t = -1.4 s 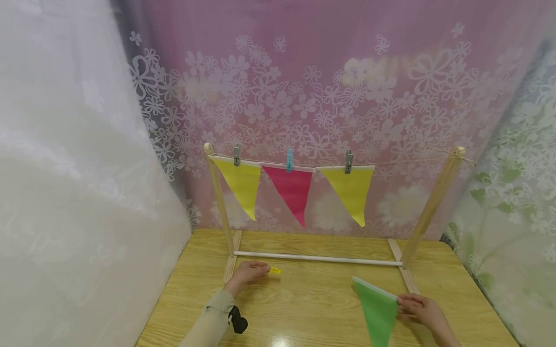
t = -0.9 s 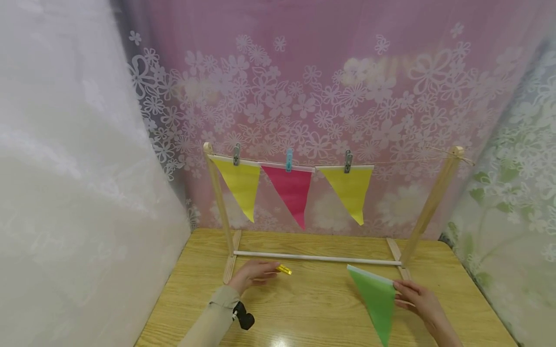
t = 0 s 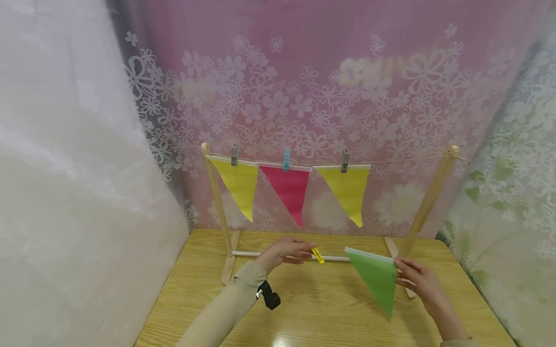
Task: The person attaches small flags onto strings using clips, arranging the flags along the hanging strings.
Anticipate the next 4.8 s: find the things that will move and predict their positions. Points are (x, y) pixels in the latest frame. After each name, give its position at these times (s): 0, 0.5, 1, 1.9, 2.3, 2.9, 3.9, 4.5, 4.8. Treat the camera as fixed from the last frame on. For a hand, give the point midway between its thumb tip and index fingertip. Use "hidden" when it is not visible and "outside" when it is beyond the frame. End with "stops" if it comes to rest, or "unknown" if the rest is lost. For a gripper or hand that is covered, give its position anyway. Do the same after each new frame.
green triangular flag: (377, 276) (388, 263) (402, 248) (413, 209) (414, 196) (413, 189) stops
yellow clothespin: (318, 255) (342, 238) (368, 213) (404, 157) (404, 142) (403, 144) (405, 152) (406, 155) (406, 159)
left hand: (320, 245) (345, 227) (373, 203) (409, 146) (411, 131) (412, 135) (415, 141) (415, 145) (415, 148)
right hand: (401, 260) (413, 248) (430, 228) (442, 188) (441, 175) (439, 167) (437, 164) stops

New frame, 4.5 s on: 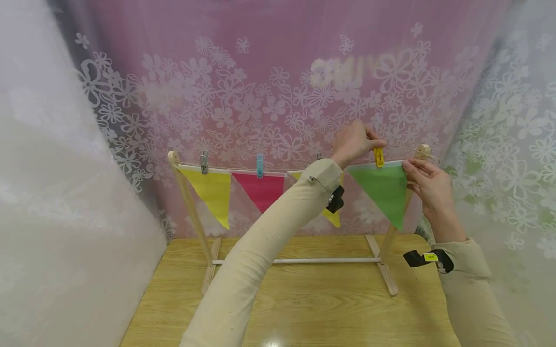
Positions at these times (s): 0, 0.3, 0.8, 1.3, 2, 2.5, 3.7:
left hand: (388, 145) (388, 149) (388, 152) (389, 154) (388, 151) (388, 149) (378, 168)
right hand: (409, 163) (409, 163) (409, 162) (409, 163) (409, 165) (416, 169) (396, 194)

